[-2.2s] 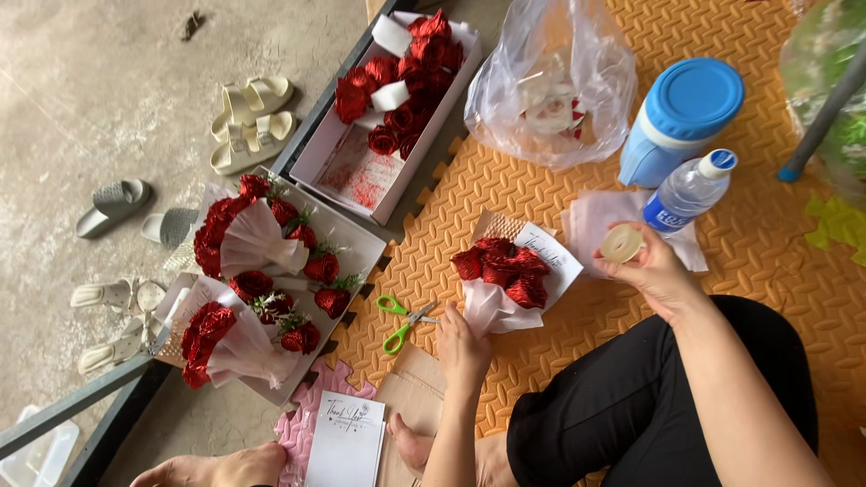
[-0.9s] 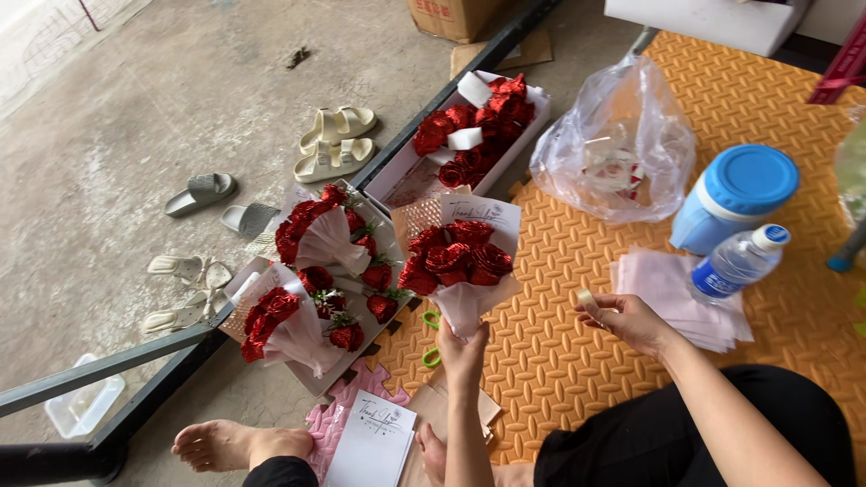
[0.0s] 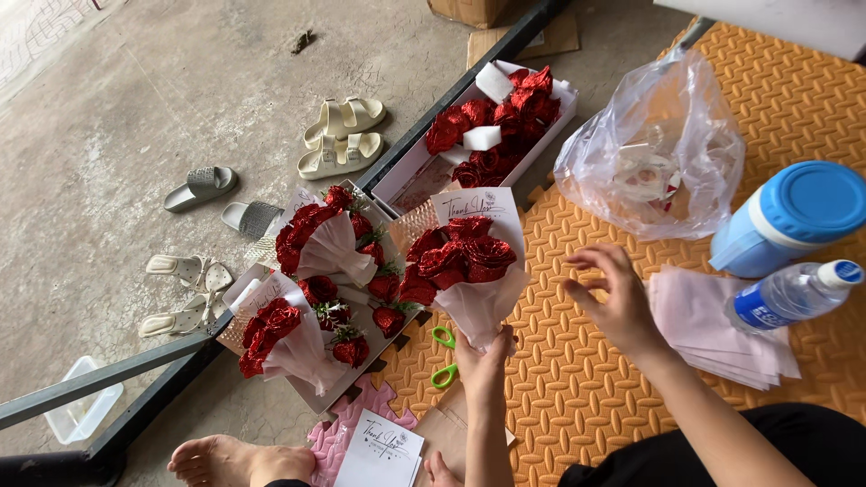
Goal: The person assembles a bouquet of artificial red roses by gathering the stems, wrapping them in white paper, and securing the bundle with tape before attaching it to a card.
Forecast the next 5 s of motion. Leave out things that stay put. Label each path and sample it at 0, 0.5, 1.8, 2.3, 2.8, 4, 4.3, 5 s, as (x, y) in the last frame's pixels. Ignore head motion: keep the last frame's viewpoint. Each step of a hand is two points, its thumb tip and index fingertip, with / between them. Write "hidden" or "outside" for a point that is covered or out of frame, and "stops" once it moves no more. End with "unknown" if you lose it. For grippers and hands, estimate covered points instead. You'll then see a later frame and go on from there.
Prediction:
red rose bouquet wrapped in white paper: (464, 275) (482, 268) (444, 250) (448, 251) (461, 249) (452, 251) (449, 255) (462, 260)
left hand: (506, 328)/(487, 322) (526, 347)/(501, 318) (498, 330)/(472, 305) (503, 329)/(476, 306) (516, 329)/(490, 310) (510, 328)/(483, 322) (505, 335)/(480, 319) (516, 341)/(489, 319)
right hand: (565, 284)/(568, 262) (549, 285)/(550, 273) (488, 268)/(504, 246) (509, 263)/(526, 256) (518, 278)/(528, 279) (464, 286)/(459, 278) (468, 284)/(485, 298) (482, 287)/(498, 297)

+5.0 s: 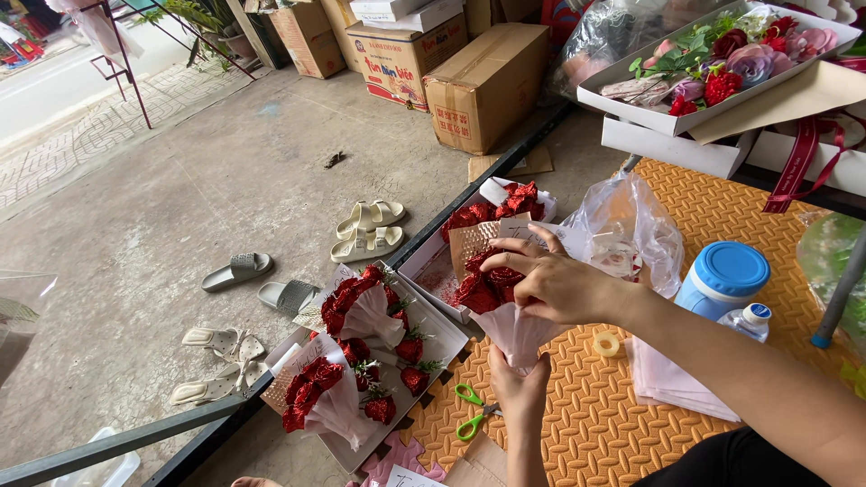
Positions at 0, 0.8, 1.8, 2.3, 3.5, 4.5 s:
right hand: (522, 308)/(533, 314) (526, 311)/(547, 319) (541, 316)/(521, 287) (531, 310)/(538, 302) (536, 310)/(530, 292) (550, 287)/(548, 297)

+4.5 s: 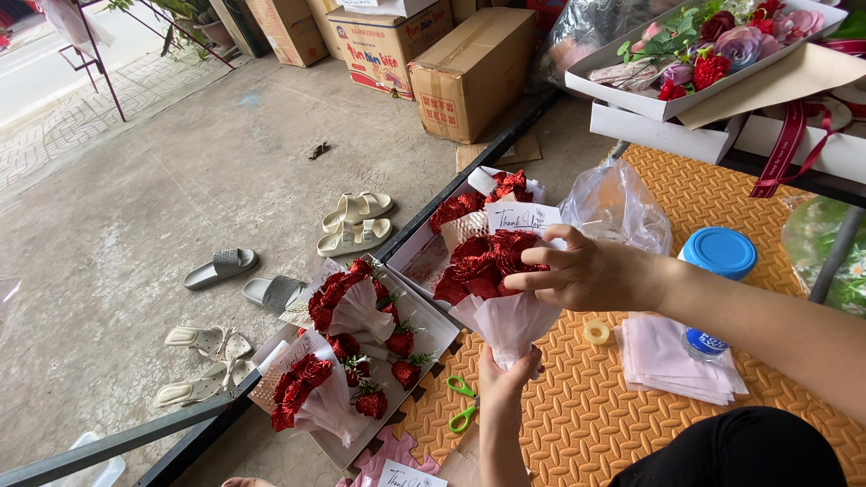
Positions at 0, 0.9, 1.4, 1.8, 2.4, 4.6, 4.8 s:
red rose bouquet wrapped in white paper: (499, 283) (476, 284) (491, 292) (484, 302) (511, 277) hidden hidden
left hand: (537, 353)/(519, 335) (485, 337)/(485, 326) (463, 343)/(440, 328) (455, 338)/(453, 336) (450, 335)/(438, 332) (577, 384)/(574, 380) (629, 378)/(627, 373)
right hand: (539, 277)/(537, 288) (505, 355)/(496, 357) (531, 353)/(507, 357) (525, 372)/(504, 366) (537, 361)/(520, 351) (618, 357)/(607, 348) (617, 356)/(607, 348)

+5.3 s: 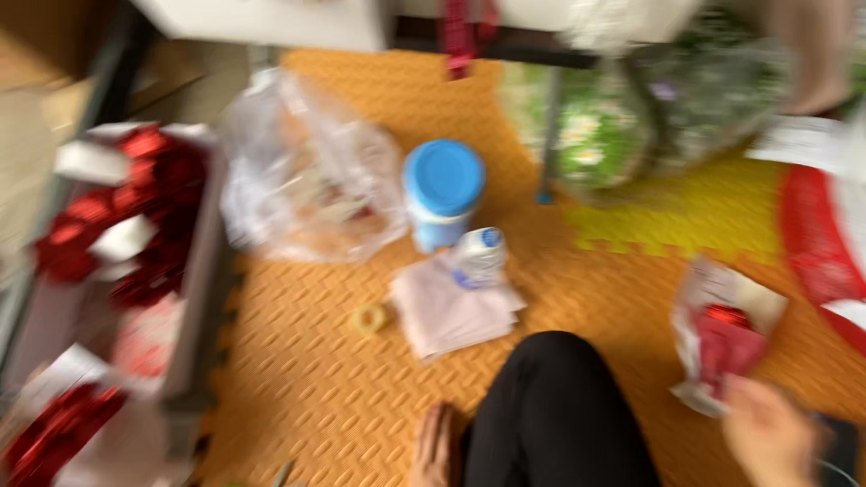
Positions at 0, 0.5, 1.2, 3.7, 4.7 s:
left hand: (456, 439)/(453, 412) (431, 446)/(438, 413) (431, 450)/(439, 415) outside outside
right hand: (733, 391)/(739, 378) outside outside (369, 347)/(357, 339) outside

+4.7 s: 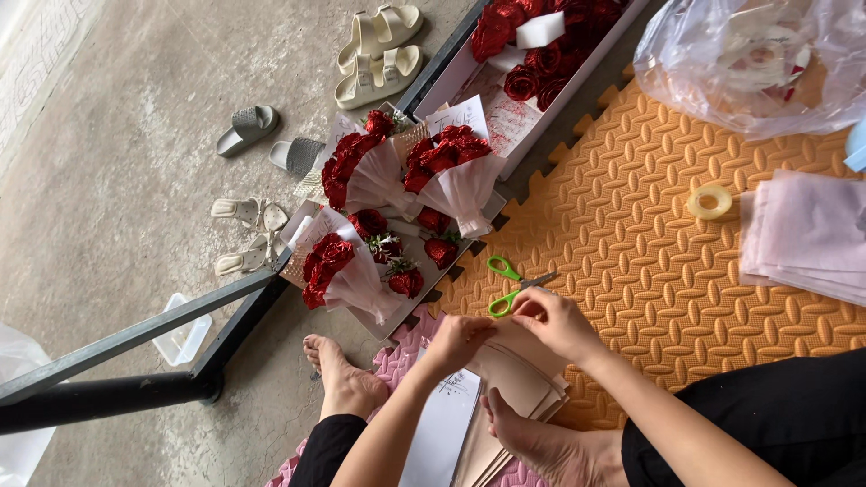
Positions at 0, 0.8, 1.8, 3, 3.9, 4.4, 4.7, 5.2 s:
brown honeycomb paper sheet: (511, 363) (619, 276) (629, 274) (629, 271) (621, 274) (623, 303) (626, 304) (629, 298)
left hand: (494, 331)/(497, 336) (572, 256)/(577, 272) (574, 258)/(593, 288) (563, 261)/(583, 278) (563, 265)/(574, 289) (562, 270)/(574, 289) (564, 266)/(571, 275) (553, 256)/(555, 263)
right hand: (514, 318)/(510, 307) (662, 277)/(667, 277) (690, 248)/(670, 273) (667, 248)/(657, 268) (644, 277)/(648, 270) (653, 260)/(656, 270) (676, 245)/(666, 270) (685, 239)/(671, 268)

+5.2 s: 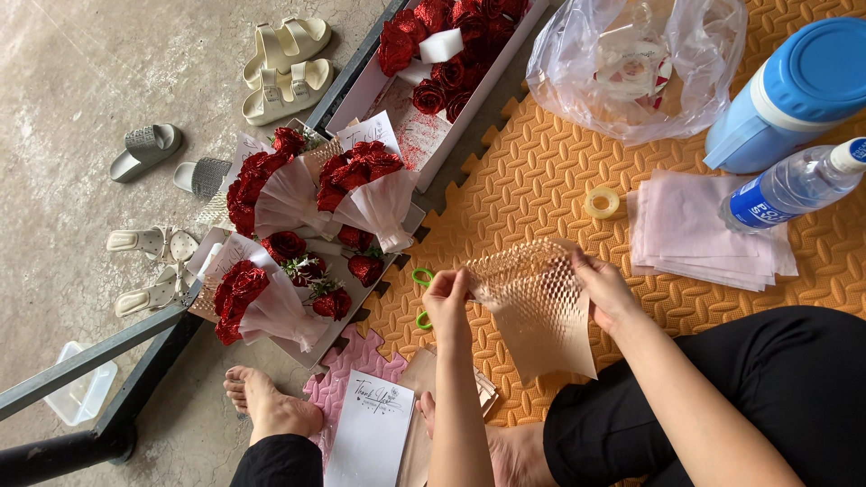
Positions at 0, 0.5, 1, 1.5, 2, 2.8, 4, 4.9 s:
brown honeycomb paper sheet: (536, 303) (534, 288) (538, 308) (545, 304) (522, 278) (523, 302) (523, 302) (536, 273)
white Thank You card: (369, 427) (369, 427) (369, 427) (369, 427) (369, 427) (369, 427) (476, 294) (629, 231)
left hand: (466, 268)/(469, 274) (487, 269)/(499, 289) (480, 274)/(496, 293) (477, 263)/(496, 277) (426, 273)/(424, 264) (379, 394)/(381, 389) (475, 228)/(468, 235) (507, 279)/(507, 274)
right hand: (577, 244)/(567, 272) (562, 257)/(561, 272) (577, 245)/(574, 260) (605, 243)/(584, 272) (543, 290)/(568, 258) (551, 309)/(561, 272) (527, 311)/(521, 281) (633, 232)/(640, 237)

